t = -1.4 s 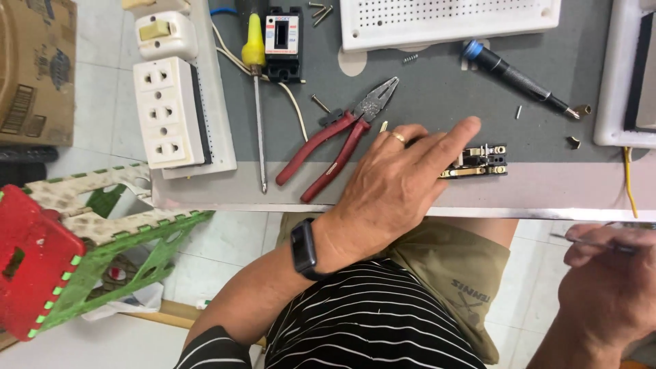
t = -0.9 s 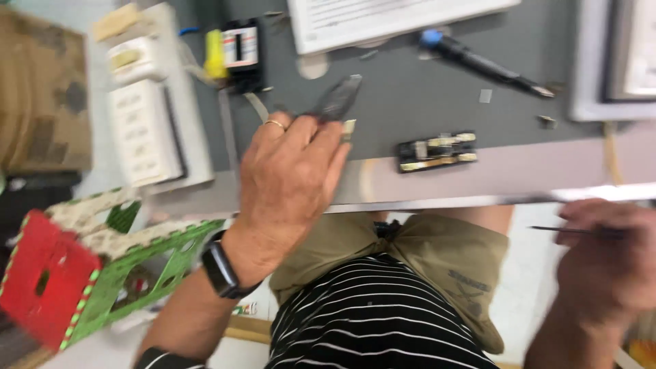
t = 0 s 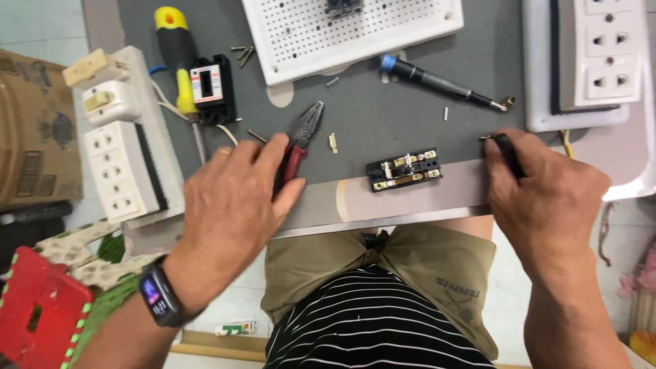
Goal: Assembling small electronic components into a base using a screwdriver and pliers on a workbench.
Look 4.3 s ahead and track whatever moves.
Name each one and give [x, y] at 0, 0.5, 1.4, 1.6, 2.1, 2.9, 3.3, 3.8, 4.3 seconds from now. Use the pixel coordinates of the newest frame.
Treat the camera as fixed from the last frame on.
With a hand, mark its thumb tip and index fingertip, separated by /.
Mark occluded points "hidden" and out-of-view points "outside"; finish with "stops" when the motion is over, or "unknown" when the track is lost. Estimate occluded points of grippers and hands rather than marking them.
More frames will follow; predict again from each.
red-handled pliers: [294, 150] [323, 157] [320, 144] stops
slim black hand tool: [507, 154] [525, 157] [580, 227] [534, 183] [514, 170] [528, 181] [453, 232] [430, 233] [420, 234]
small brass terminal: [508, 101] [508, 101] hidden hidden [345, 180] [356, 201] [361, 212] [349, 228] [359, 236]
short metal screw: [485, 137] [490, 148] [536, 204] [515, 154] [479, 145] [472, 159] [386, 210] [359, 226] hidden
left hand: [301, 181]/[278, 143] [316, 182]/[309, 148] [501, 77]/[500, 82] [430, 84]/[422, 85] [347, 183]/[349, 177] [347, 175]/[358, 161] [365, 216]/[365, 196] [352, 228]/[354, 222] [358, 237]/[364, 228]
right hand: [497, 139]/[500, 143] [510, 144]/[513, 164] [536, 200]/[533, 205] [524, 160]/[514, 172] [502, 147]/[496, 158] [502, 157]/[496, 161] [415, 207]/[418, 207] [395, 216]/[398, 221] [387, 230]/[385, 239]

